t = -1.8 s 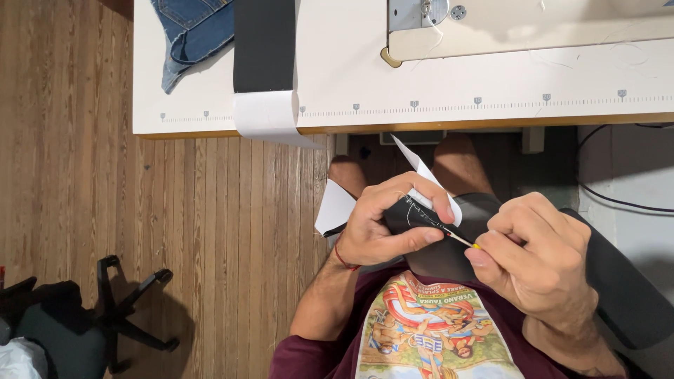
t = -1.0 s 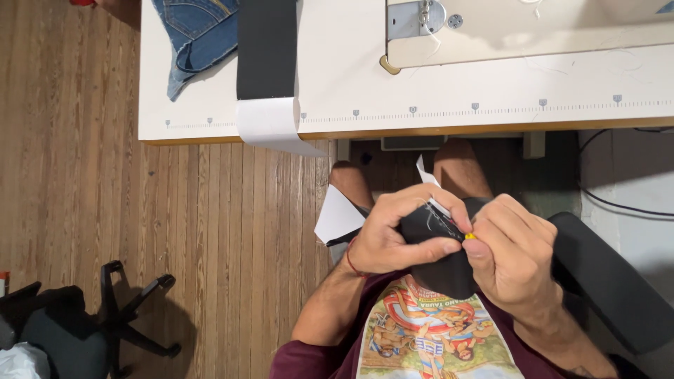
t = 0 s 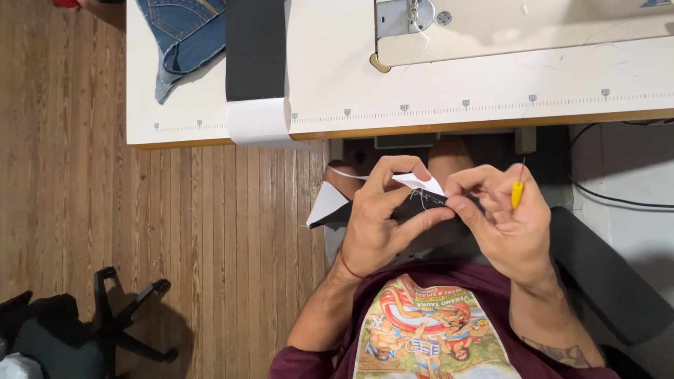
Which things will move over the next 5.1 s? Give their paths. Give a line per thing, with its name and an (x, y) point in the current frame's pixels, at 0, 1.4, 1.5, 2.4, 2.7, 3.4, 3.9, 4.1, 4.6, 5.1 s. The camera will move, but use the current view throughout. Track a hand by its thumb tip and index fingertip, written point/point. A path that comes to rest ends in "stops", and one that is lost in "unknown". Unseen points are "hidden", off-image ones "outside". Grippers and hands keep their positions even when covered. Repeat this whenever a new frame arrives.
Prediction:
yellow-handled seam ripper: (517, 192) (486, 288) (474, 268) (492, 237) (485, 248) (471, 241) (519, 212) (537, 211) (527, 157) (515, 215)
black and white stitched fabric strip: (427, 198) (420, 211) (418, 209) (430, 217) (431, 216) (426, 219) (434, 213) (429, 205) (423, 199) (424, 211)
left hand: (449, 215)/(426, 206) (439, 211)/(424, 201) (440, 210)/(426, 197) (448, 228)/(440, 211) (454, 231)/(441, 211) (455, 236)/(444, 214) (456, 228)/(448, 189) (447, 218)/(443, 196) (450, 219)/(442, 194) (443, 223)/(434, 205)
right hand: (458, 201)/(502, 205) (491, 295)/(488, 269) (483, 291)/(475, 259) (501, 241)/(486, 248) (491, 254)/(506, 252) (480, 249)/(479, 242) (506, 219)/(504, 227) (459, 220)/(522, 223) (457, 198)/(506, 180) (512, 219)/(502, 223)

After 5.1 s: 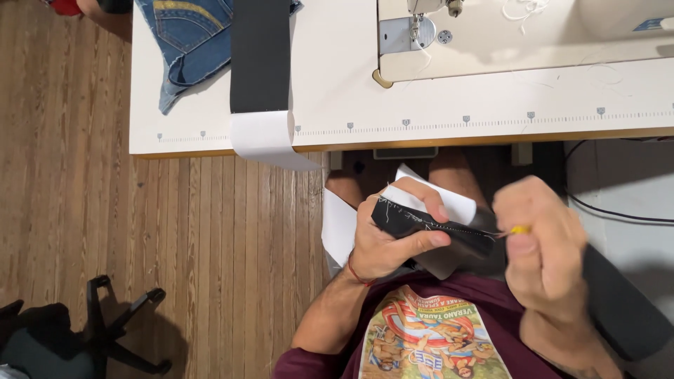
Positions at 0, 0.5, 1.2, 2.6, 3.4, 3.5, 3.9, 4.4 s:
yellow-handled seam ripper: (519, 230) (484, 253) (478, 246) (516, 170) (485, 240) (483, 243) (480, 231) (490, 234)
black and white stitched fabric strip: (429, 223) (427, 227) (433, 227) (427, 215) (424, 211) (424, 213) (432, 203) (432, 200)
left hand: (447, 236)/(439, 218) (453, 248)/(444, 225) (465, 256)/(464, 229) (456, 232)/(450, 209) (448, 231)/(444, 209) (449, 231)/(444, 209) (450, 216)/(445, 197) (459, 216)/(450, 192)
right hand: (517, 234)/(505, 236) (484, 252)/(499, 259) (479, 259)/(488, 254) (463, 207)/(509, 190) (491, 240)/(524, 258) (490, 240)/(520, 257) (490, 235)/(509, 249) (497, 238)/(506, 250)

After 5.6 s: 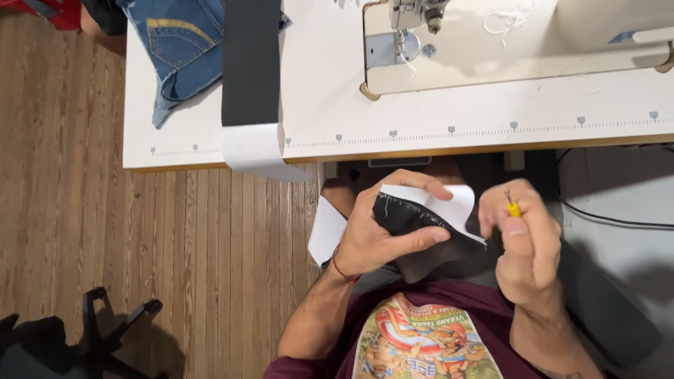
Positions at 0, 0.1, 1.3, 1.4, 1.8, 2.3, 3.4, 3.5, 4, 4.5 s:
yellow-handled seam ripper: (513, 208) (515, 223) (528, 212) (534, 205) (485, 183) (462, 254) (458, 238) (455, 235) (456, 223) (526, 213)
black and white stitched fabric strip: (427, 214) (430, 215) (403, 206) (406, 209) (396, 236) (395, 224) (402, 209) (402, 209) (398, 205) (404, 206)
left hand: (445, 235)/(440, 197) (443, 229)/(438, 190) (441, 217)/(409, 195) (441, 225)/(414, 193) (439, 259)/(437, 232) (425, 234)/(411, 215) (434, 230)/(427, 212) (434, 230)/(426, 212) (427, 220)/(417, 199) (438, 222)/(421, 193)
right hand: (506, 219)/(494, 231) (462, 227)/(502, 233) (449, 209)/(509, 215) (451, 213)/(509, 212) (437, 227)/(477, 206) (464, 255)/(486, 270) (466, 246)/(476, 259) (463, 246)/(476, 255) (466, 230)/(463, 234) (446, 215)/(503, 219)

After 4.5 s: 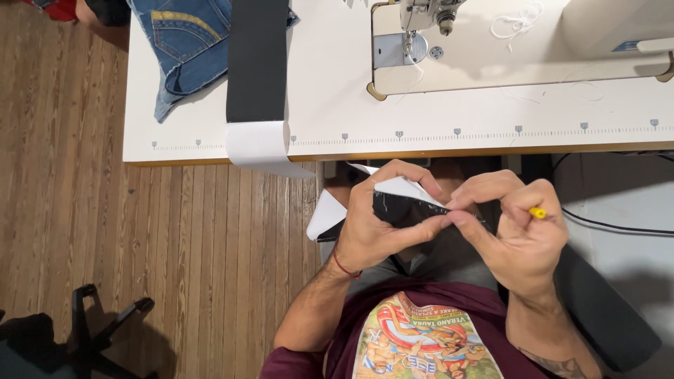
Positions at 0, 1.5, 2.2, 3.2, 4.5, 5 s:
yellow-handled seam ripper: (537, 213) (467, 213) (511, 206) (528, 161) (474, 228) (533, 212)
black and white stitched fabric strip: (415, 203) (406, 194) (408, 184) (410, 187) (424, 208) (424, 196)
left hand: (449, 220)/(433, 191) (439, 205)/(420, 182) (435, 194)/(414, 174) (443, 207)/(443, 173) (463, 234)/(459, 200) (448, 216)/(429, 156)
right hand: (456, 213)/(514, 218) (470, 226)/(490, 235) (490, 211)/(495, 214) (449, 194)/(505, 179) (479, 236)/(483, 246) (496, 218)/(511, 223)

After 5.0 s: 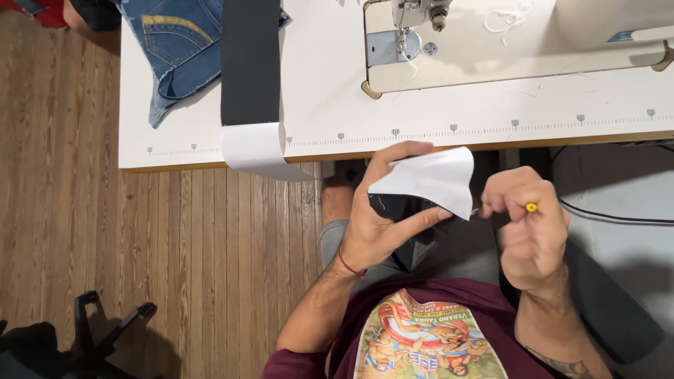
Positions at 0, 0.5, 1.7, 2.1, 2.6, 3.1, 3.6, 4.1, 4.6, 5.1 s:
yellow-handled seam ripper: (531, 207) (528, 197) (490, 238) (494, 230) (466, 209) (476, 209) (523, 186) (520, 172) (615, 203) (473, 216)
black and white stitched fabric strip: (421, 195) (421, 197) (419, 192) (418, 189) (420, 189) (414, 183) (414, 197) (405, 212) (437, 213) (406, 281)
left hand: (446, 214)/(424, 154) (440, 213)/(437, 188) (446, 208)/(432, 163) (451, 204)/(436, 165) (455, 207)/(443, 170) (442, 196)/(429, 160) (442, 216)/(438, 168) (445, 233)/(428, 176) (389, 228)/(387, 226) (425, 260)/(415, 266)
right hand: (494, 215)/(509, 218) (460, 211)/(510, 205) (468, 225)/(489, 246) (470, 217)/(496, 240) (473, 215)/(475, 235) (476, 210)/(470, 235) (457, 207)/(505, 203) (447, 212)/(500, 192) (506, 201)/(581, 211) (424, 249)/(470, 238)

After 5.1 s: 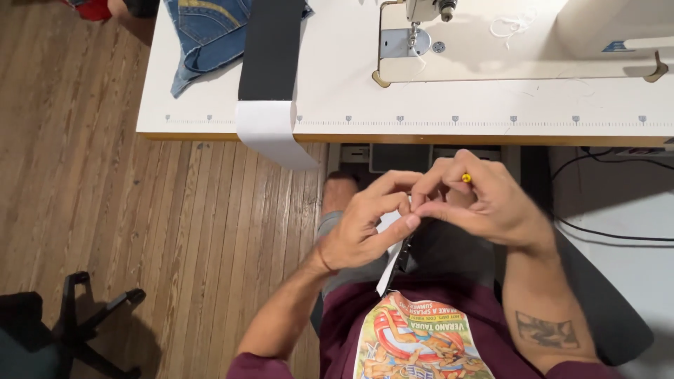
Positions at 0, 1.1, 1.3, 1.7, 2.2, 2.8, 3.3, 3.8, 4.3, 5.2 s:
yellow-handled seam ripper: (467, 178) (444, 203) (469, 213) (479, 222) (456, 192) (484, 194) (449, 189) (488, 278) (478, 270) (470, 248)
black and white stitched fabric strip: (398, 240) (411, 230) (415, 231) (422, 235) (433, 240) (440, 265) (449, 259) (456, 245) (457, 243) (458, 238)
left hand: (418, 220)/(408, 229) (418, 204)/(420, 197) (409, 197)/(411, 191) (413, 207)/(407, 203) (414, 214)/(418, 214) (424, 242)/(423, 243) (434, 240)/(428, 241) (437, 238)/(436, 239) (449, 243)/(450, 244) (456, 242)/(461, 247)
right hand: (418, 210)/(461, 199) (402, 244)/(435, 222) (411, 226)/(454, 222) (422, 237)/(465, 232) (449, 240)/(452, 210) (439, 229)/(475, 214) (457, 209)/(450, 201) (483, 280)/(514, 292) (482, 270)/(503, 291) (481, 249)/(483, 272)

